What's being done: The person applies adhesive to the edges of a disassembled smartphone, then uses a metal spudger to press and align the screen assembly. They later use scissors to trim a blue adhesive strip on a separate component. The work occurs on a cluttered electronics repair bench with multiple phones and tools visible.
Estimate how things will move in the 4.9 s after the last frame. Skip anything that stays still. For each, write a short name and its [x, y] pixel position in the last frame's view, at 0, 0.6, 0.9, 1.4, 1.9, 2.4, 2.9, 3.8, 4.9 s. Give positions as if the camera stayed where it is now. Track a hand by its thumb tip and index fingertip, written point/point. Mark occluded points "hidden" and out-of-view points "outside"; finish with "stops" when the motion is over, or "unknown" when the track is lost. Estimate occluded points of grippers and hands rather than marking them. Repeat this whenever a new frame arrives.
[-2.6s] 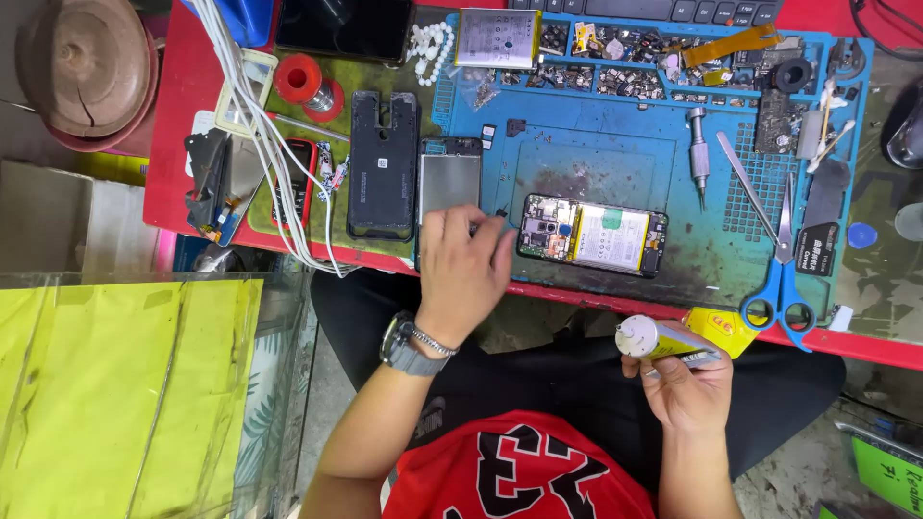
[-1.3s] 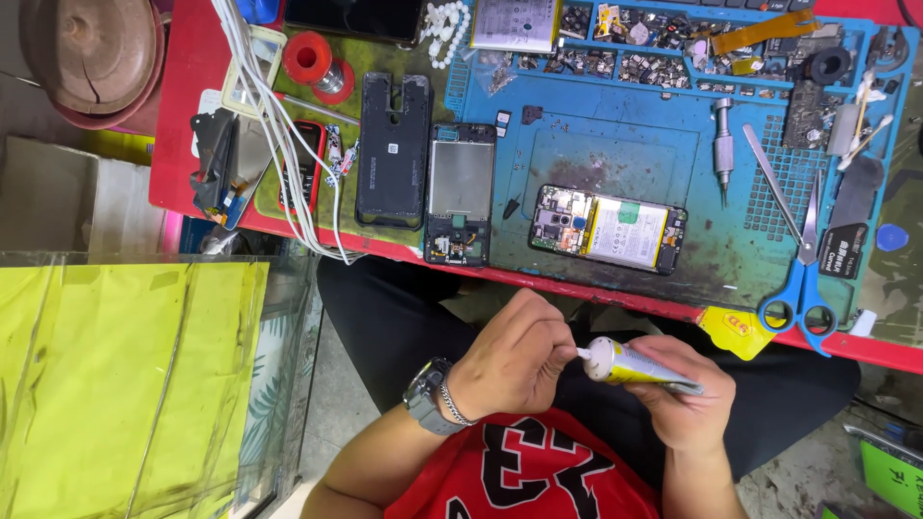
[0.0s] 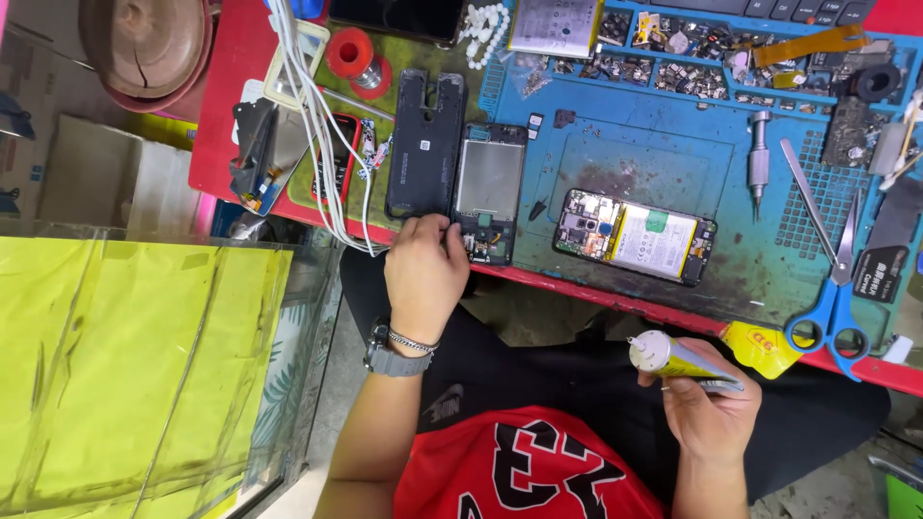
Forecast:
yellow and silver glue tube: [681, 362] [691, 367] [713, 398] [719, 434] [657, 400] [739, 441] [685, 423] [666, 419] [650, 414]
phone frame with silver panel: [489, 193] [478, 191] [518, 232] [561, 281] [580, 281] [581, 303] [589, 341] [613, 346] [615, 344]
left hand: [451, 230]/[447, 229] [431, 229]/[429, 216] [470, 240]/[468, 221] [518, 277]/[536, 264] [583, 337]/[585, 295] [546, 328]/[560, 314] [547, 396]/[547, 334] [531, 392]/[541, 344] [536, 387]/[544, 334]
right hand: [676, 382]/[682, 344] [685, 387]/[693, 349] [699, 411]/[716, 372] [704, 450]/[721, 403] [629, 402]/[663, 379] [722, 440]/[744, 411] [644, 408]/[684, 387] [619, 395]/[659, 385] [610, 398]/[647, 383]

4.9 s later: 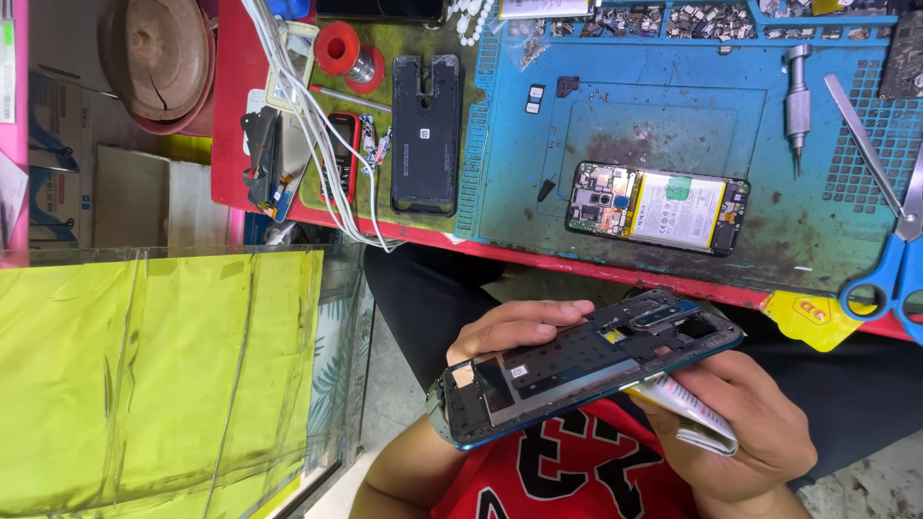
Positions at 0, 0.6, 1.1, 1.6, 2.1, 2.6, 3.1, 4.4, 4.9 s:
yellow and silver glue tube: [681, 404] [687, 405] [681, 402] [676, 401] [676, 401] [692, 390] [687, 361] [709, 355] [720, 351]
phone frame with silver panel: [588, 366] [587, 367] [586, 361] [583, 359] [585, 359] [584, 357] [399, 193] [449, 184] [449, 184]
small black glue cap: [545, 189] [545, 189] [545, 189] [545, 189] [545, 189] [545, 189] [545, 189] [546, 189] [623, 369]
left hand: [544, 389]/[549, 333] [552, 391]/[549, 336] [551, 386]/[552, 330] [555, 387]/[550, 329] [554, 385]/[551, 330] [559, 386]/[549, 326] [410, 225]/[414, 223] [547, 199]/[542, 184] [628, 378]/[629, 364]
right hand: [636, 388]/[677, 370] [639, 387]/[684, 368] [638, 382]/[678, 363] [634, 384]/[674, 364] [635, 387]/[676, 365] [644, 378]/[690, 358] [690, 375]/[687, 343] [716, 370]/[714, 336] [730, 366]/[718, 327]

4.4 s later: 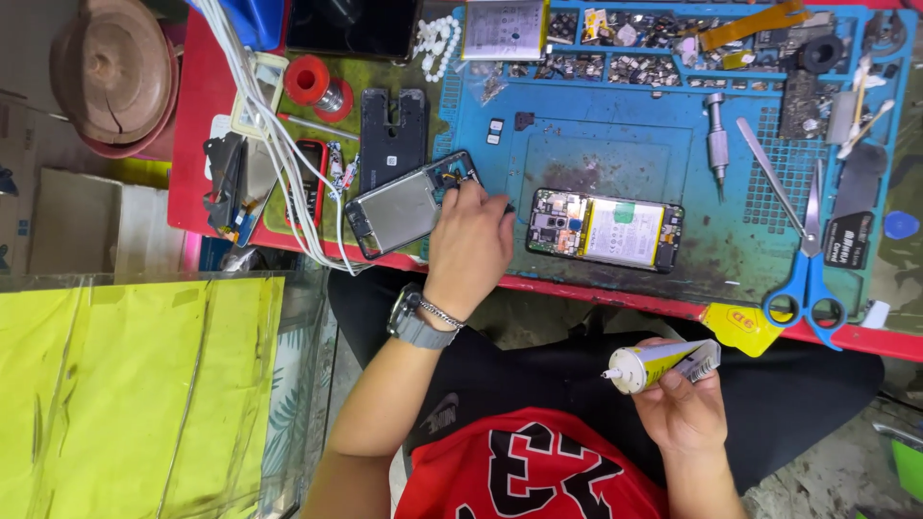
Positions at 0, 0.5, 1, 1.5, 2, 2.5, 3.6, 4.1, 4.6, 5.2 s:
yellow and silver glue tube: [660, 362] [668, 356] [661, 355] [654, 371] [649, 364] [643, 355] [896, 319] [918, 269] [917, 285] [917, 285]
small black glue cap: [508, 209] [585, 364] [567, 362] [575, 349] [595, 339] [581, 333] hidden [892, 228] hidden hidden
long metal tweezers: [770, 174] [770, 174] [770, 174] [770, 174] [770, 174] [770, 174] [770, 174] [770, 174] [815, 154] [608, 291]
left hand: [509, 218]/[504, 205] [587, 377]/[586, 364] [579, 373]/[569, 365] [586, 366]/[576, 362] [586, 365]/[572, 358] [570, 345]/[573, 350] [430, 259]/[410, 225] [366, 238]/[333, 218] [369, 245]/[345, 218] [378, 259]/[367, 255]
right hand: [666, 375]/[663, 344] [678, 369]/[666, 334] [667, 368]/[657, 334] [643, 382]/[653, 353] [645, 375]/[649, 345] [640, 366]/[648, 343] [888, 328]/[910, 325] [899, 263]/outside [804, 229]/[818, 200] [571, 287]/[586, 281]

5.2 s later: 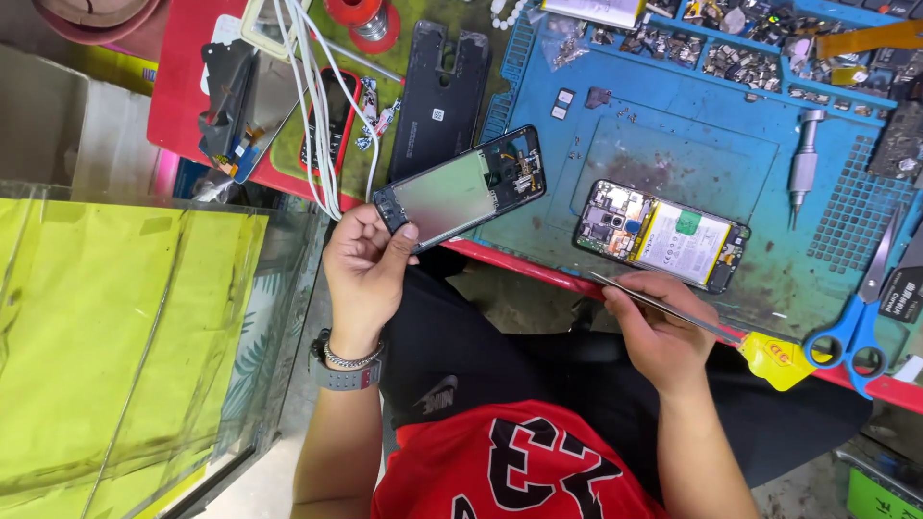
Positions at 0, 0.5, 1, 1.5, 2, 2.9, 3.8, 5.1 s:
phone frame with silver panel: [460, 189] [466, 198] [485, 201] [528, 220] [656, 258] stops
long metal tweezers: [666, 307] [655, 293] [650, 290] [665, 306] [725, 338] [711, 331] stops
left hand: [409, 227]/[397, 220] [414, 231]/[405, 222] [430, 234]/[418, 223] [457, 247]/[446, 233] [572, 262]/[573, 247] [582, 255]/[580, 247] stops
right hand: [611, 290]/[629, 286] [606, 279]/[620, 272] [605, 272]/[616, 269] [616, 294]/[631, 292] [675, 307]/[693, 312] [663, 294]/[678, 301] stops

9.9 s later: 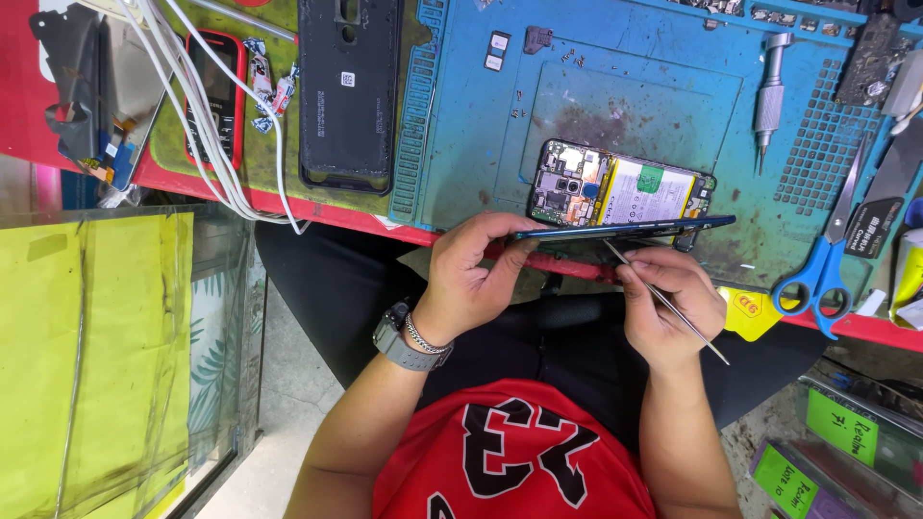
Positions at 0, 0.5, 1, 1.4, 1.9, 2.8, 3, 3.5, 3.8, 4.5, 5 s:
phone frame with silver panel: [623, 229] [621, 229] [611, 239] [601, 269] [597, 251] [584, 372] [576, 397] [576, 367] stops
long metal tweezers: [666, 303] [670, 304] [714, 359] [816, 435] [714, 352] [694, 380] [688, 395] [703, 375] [715, 369] [713, 333] [705, 342]
left hand: [534, 233]/[533, 226] [535, 236]/[531, 224] [516, 272]/[506, 255] [504, 267]/[507, 250] [520, 307]/[507, 296] [530, 412]/[575, 299] [540, 418]/[599, 304] [562, 403]/[571, 282] [563, 408]/[575, 290] [593, 419]/[591, 297] [588, 405]/[585, 291]
right hand: [620, 263]/[633, 269] [627, 265]/[640, 269] [670, 342]/[686, 330] [756, 408]/[770, 393] [662, 342]/[681, 326] [632, 376]/[645, 367] [622, 396]/[636, 384] [638, 375]/[649, 364] [652, 372]/[666, 350] [625, 336]/[653, 325] [628, 332]/[638, 331]

